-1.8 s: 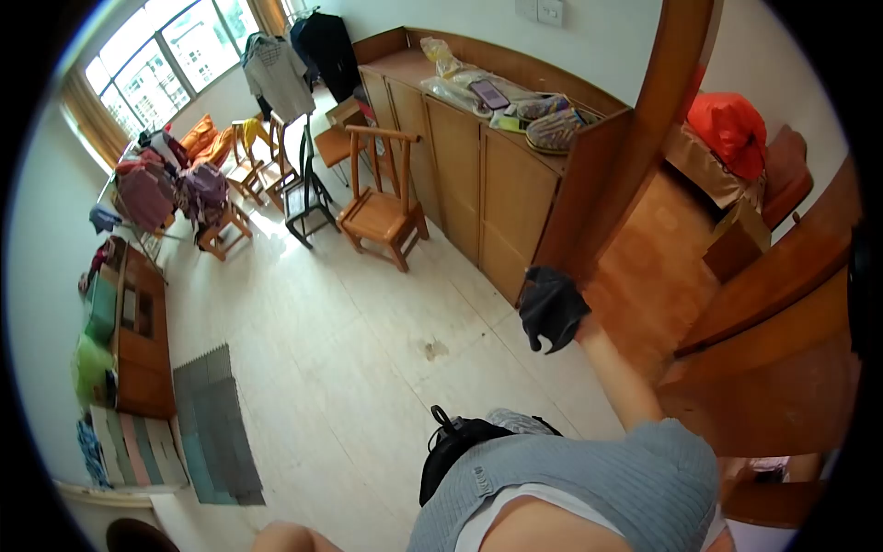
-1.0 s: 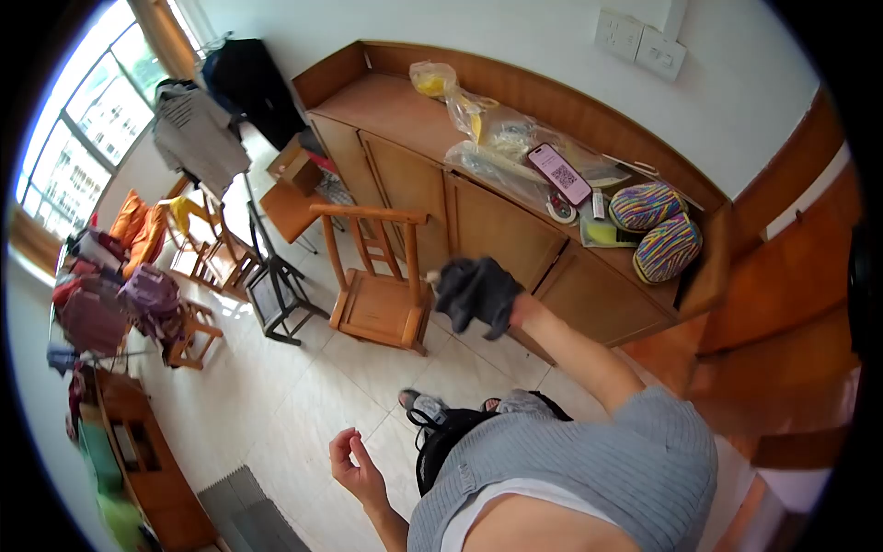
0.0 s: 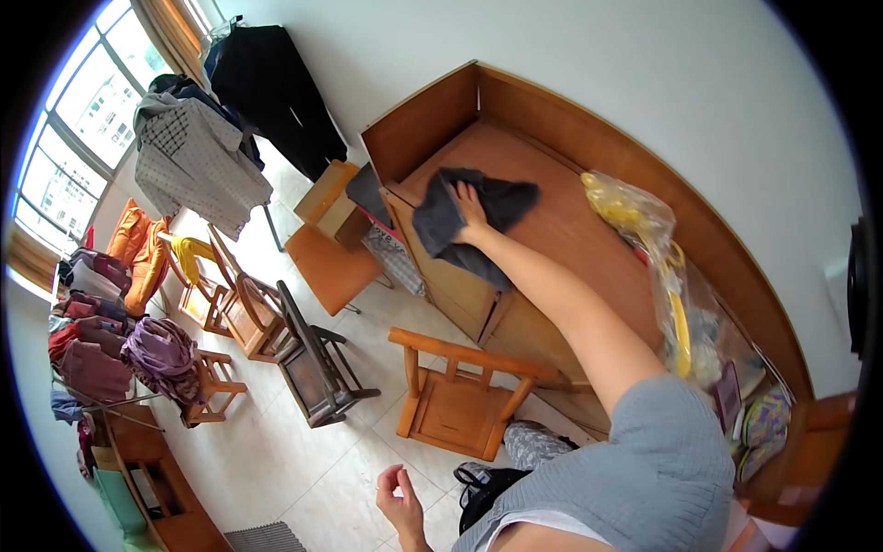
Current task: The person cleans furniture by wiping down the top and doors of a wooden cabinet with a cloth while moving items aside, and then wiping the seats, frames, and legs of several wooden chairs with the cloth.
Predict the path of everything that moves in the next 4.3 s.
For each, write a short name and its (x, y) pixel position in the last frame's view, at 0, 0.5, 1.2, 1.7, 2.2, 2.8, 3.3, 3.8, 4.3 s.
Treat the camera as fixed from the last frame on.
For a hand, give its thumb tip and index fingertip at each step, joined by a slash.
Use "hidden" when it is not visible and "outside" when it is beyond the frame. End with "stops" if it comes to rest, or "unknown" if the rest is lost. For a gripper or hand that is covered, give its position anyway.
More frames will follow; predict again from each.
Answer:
dark gray cloth: (466, 218) (520, 178) (472, 231) (505, 155) (497, 243) (503, 262) (524, 267) (524, 278) (514, 286)
orange-brown wooden chair: (458, 397) (458, 397) (458, 397) (458, 397) (458, 397) (458, 397) (461, 421) (437, 485) (398, 523)
left hand: (401, 472)/(401, 469) (404, 437)/(405, 436) (379, 407)/(381, 407) (379, 422)/(381, 422) (379, 404)/(381, 405) (429, 372)/(415, 351) (431, 401)/(437, 386) (401, 533)/(398, 528) outside
right hand: (437, 233)/(439, 191) (503, 185)/(515, 150) (446, 243)/(440, 213) (492, 146)/(505, 127) (475, 268)/(462, 228) (504, 288)/(504, 245) (510, 298)/(519, 252) (509, 294)/(518, 254) (508, 293)/(508, 255)

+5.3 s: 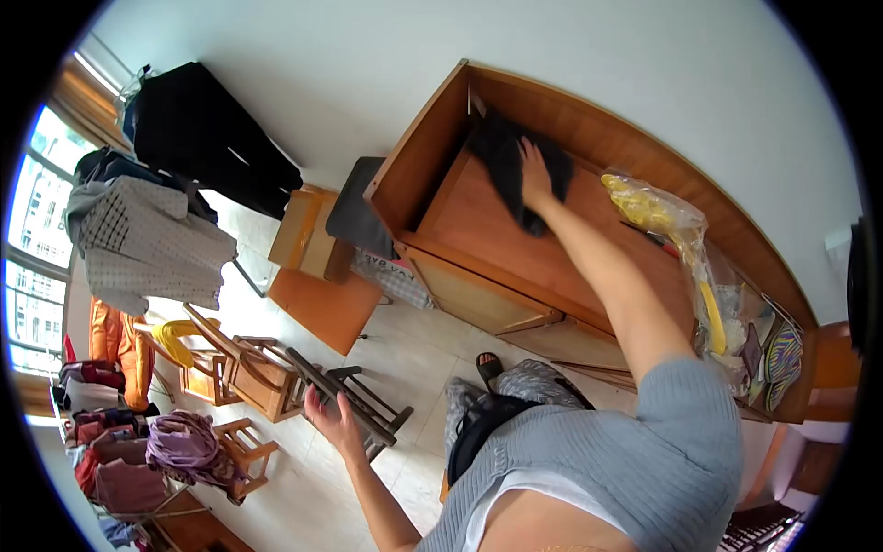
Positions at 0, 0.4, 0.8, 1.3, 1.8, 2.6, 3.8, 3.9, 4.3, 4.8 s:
dark gray cloth: (519, 166) (461, 240) (425, 128) (479, 124) (499, 163) (644, 303) (661, 311) (638, 302) (670, 329) (578, 202)
yellow hanger in plastic bag: (669, 232) (669, 232) (669, 232) (669, 232) (669, 232) (661, 181) (528, 176) (537, 174) (535, 182) (535, 182)
red-handled screwdriver: (658, 241) (658, 241) (658, 241) (658, 241) (658, 241) (658, 241) (658, 241) (658, 241) (663, 268) (601, 165)
left hand: (342, 395)/(315, 385) (391, 256)/(375, 206) (389, 256)/(391, 221) (379, 260)/(389, 214) (363, 188)/(369, 161) (645, 129)/(640, 111) (537, 256)/(536, 199) (556, 259)/(548, 186) (661, 264)/(672, 258) (601, 175)/(606, 158)
right hand: (508, 169)/(516, 143) (470, 240)/(453, 226) (419, 120)/(418, 110) (499, 150)/(506, 131) (501, 188)/(514, 177) (626, 309)/(653, 292) (634, 312)/(654, 301) (609, 318)/(630, 302) (652, 327)/(675, 310) (557, 206)/(565, 182)

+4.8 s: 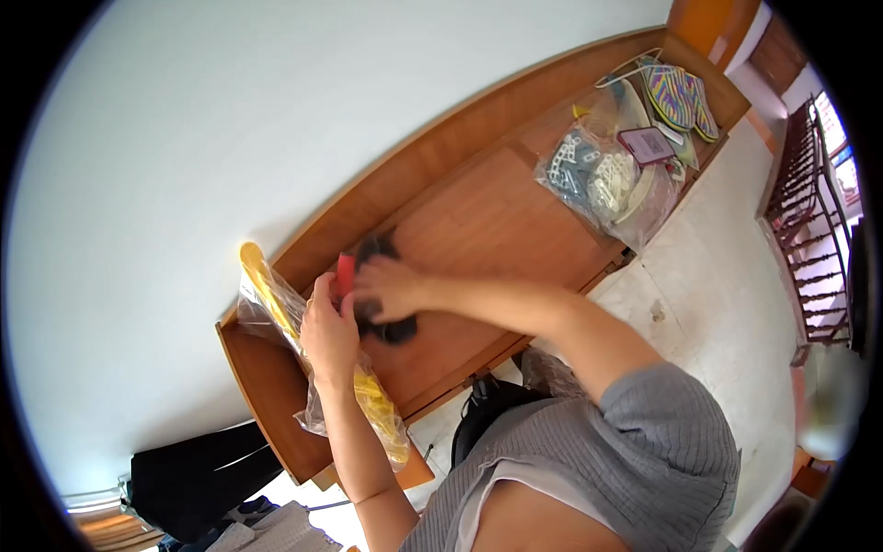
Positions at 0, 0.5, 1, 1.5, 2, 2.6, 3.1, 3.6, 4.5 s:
dark gray cloth: (381, 290) (427, 327) (455, 316) (486, 291) (486, 306) (486, 322) (575, 301) (729, 203) (644, 176)
red-handled screwdriver: (345, 276) (318, 283) (326, 285) (334, 286) stops
smartphone with pink screen: (646, 145) (646, 145) (646, 145) (646, 145) (634, 146) (443, 272) (443, 293) (445, 283) (445, 283)
cream hanger in plastic bag: (625, 177) (625, 177) (625, 177) (625, 177) (634, 127) (461, 234) (446, 261) (427, 239) (427, 239)
blue hanger in plastic bag: (586, 172) (586, 172) (586, 172) (586, 172) (586, 172) (586, 172) (586, 172) (615, 157) (575, 157)
white wire hanger: (629, 69) (629, 69) (629, 69) (629, 69) (629, 69) (629, 69) (629, 69) (629, 69) (646, 137)
left hand: (351, 297)/(336, 278) (323, 299)/(312, 286) (379, 260)/(358, 247) (670, 191)/(660, 123) (625, 162)/(619, 117) (425, 304)/(411, 250) (409, 322)/(405, 266) (623, 211)/(615, 185) (597, 278)/(584, 248)
right hand: (374, 316)/(356, 295) (433, 366)/(417, 346) (460, 350)/(445, 320) (492, 353)/(480, 317) (464, 343)/(457, 307) (492, 349)/(479, 316) (579, 321)/(575, 281) (735, 199)/(724, 194) (646, 207)/(636, 186)

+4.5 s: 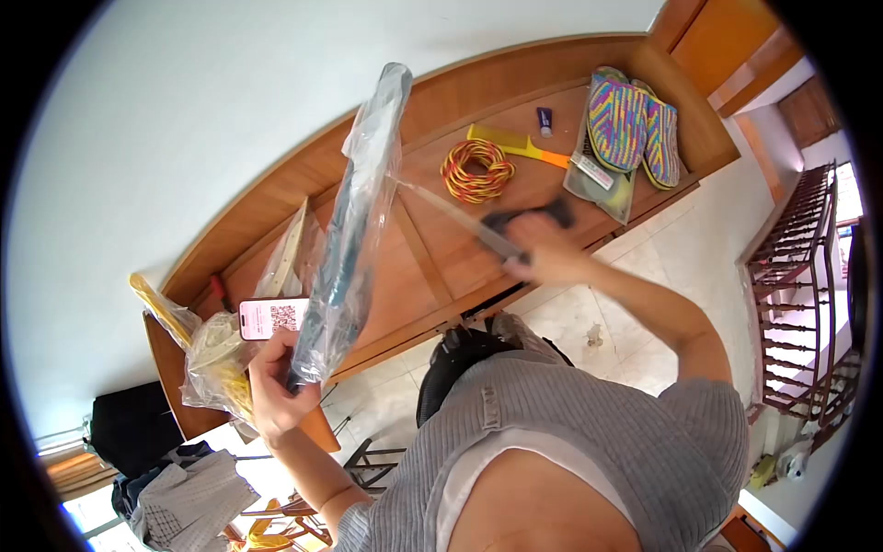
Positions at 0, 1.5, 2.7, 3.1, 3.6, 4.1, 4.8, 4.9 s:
dark gray cloth: (521, 229) (610, 212) (584, 161) (604, 101) (590, 96) (602, 142) (689, 189) (720, 206)
blue hanger in plastic bag: (352, 235) (435, 254) (389, 268) stops
white wire hanger: (448, 214) (370, 191) stops
pair of multicolored slippers: (631, 128) (631, 128) (477, 207) (490, 208) (486, 211) (521, 182) (620, 137) (624, 136)
flat plastic packet with black print: (600, 177) (600, 177) (546, 150) stops
left hand: (314, 378)/(311, 347) (535, 203)/(545, 154) (487, 199)/(475, 176) (499, 205)/(484, 185) (491, 207)/(478, 188) (531, 172)/(524, 147) (636, 114)/(624, 103) (633, 116)/(624, 98)
right hand: (509, 269)/(508, 241) (618, 220)/(614, 189) (550, 158)/(548, 138) (576, 93)/(587, 82) (573, 100)/(586, 86) (597, 147)/(596, 130) (700, 195)/(703, 186) (734, 206)/(731, 196)

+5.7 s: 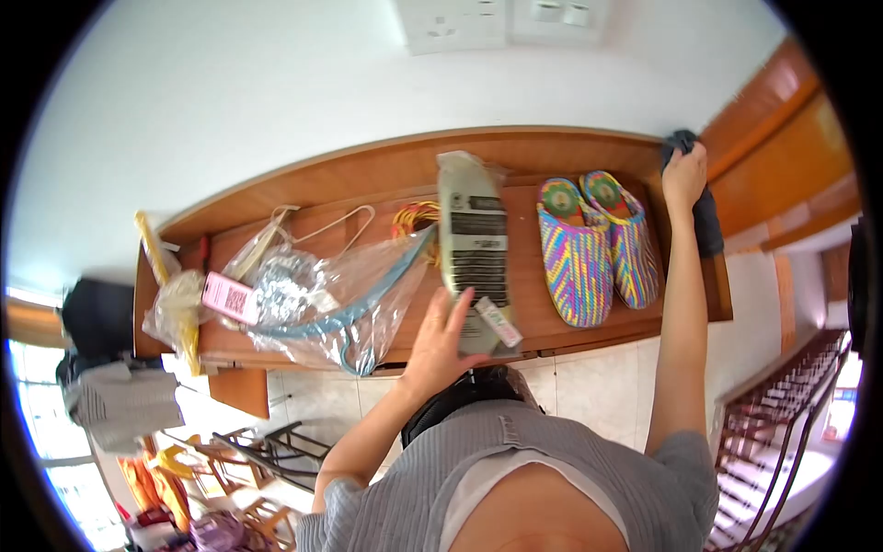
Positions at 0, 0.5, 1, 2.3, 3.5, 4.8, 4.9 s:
dark gray cloth: (693, 186) (537, 130) (210, 203) (688, 218) (427, 402) (419, 388) (428, 388)
flat plastic packet with black print: (476, 255) (483, 254) (483, 254) (509, 258) (501, 294) stops
left hand: (484, 358)/(468, 290) (453, 389)/(435, 332) (307, 400)/(299, 386) (505, 350)/(498, 301) (402, 381)/(394, 364) (525, 500)/(524, 497) (509, 501)/(507, 498)
right hand: (673, 142)/(690, 140) (519, 132)/(529, 115) (202, 218)/(204, 215) (715, 230)/(704, 206) (445, 391)/(429, 383) (432, 379)/(422, 384) (443, 383)/(435, 385)

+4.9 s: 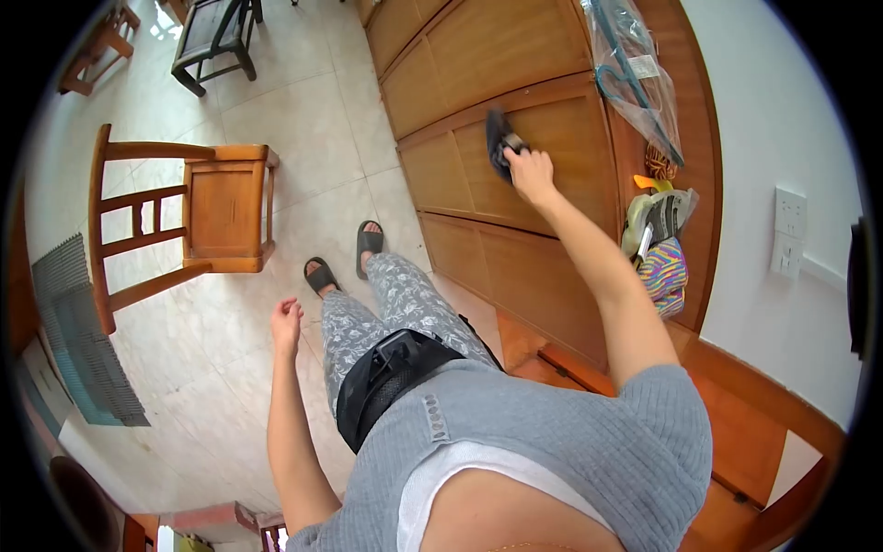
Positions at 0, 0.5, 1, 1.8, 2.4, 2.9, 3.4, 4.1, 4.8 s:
dark gray cloth: (502, 145) (466, 236) (508, 236) (558, 237) (483, 199) (510, 277) (513, 310) (439, 143) (423, 139)
left hand: (298, 303)/(298, 298) (448, 242)/(447, 237) (491, 239)/(493, 221) (565, 241)/(583, 229) (493, 203)/(501, 180) (518, 285)/(533, 286) (513, 305)/(527, 309) (454, 143)/(451, 129) (429, 136)/(420, 125)
right hand: (514, 162)/(508, 152) (536, 250)/(529, 238) (500, 238)/(503, 215) (582, 366)/(602, 377) (583, 363)/(597, 372) (579, 364)/(593, 376) (581, 363)/(594, 373) (585, 346)/(595, 353) (587, 342)/(594, 345)

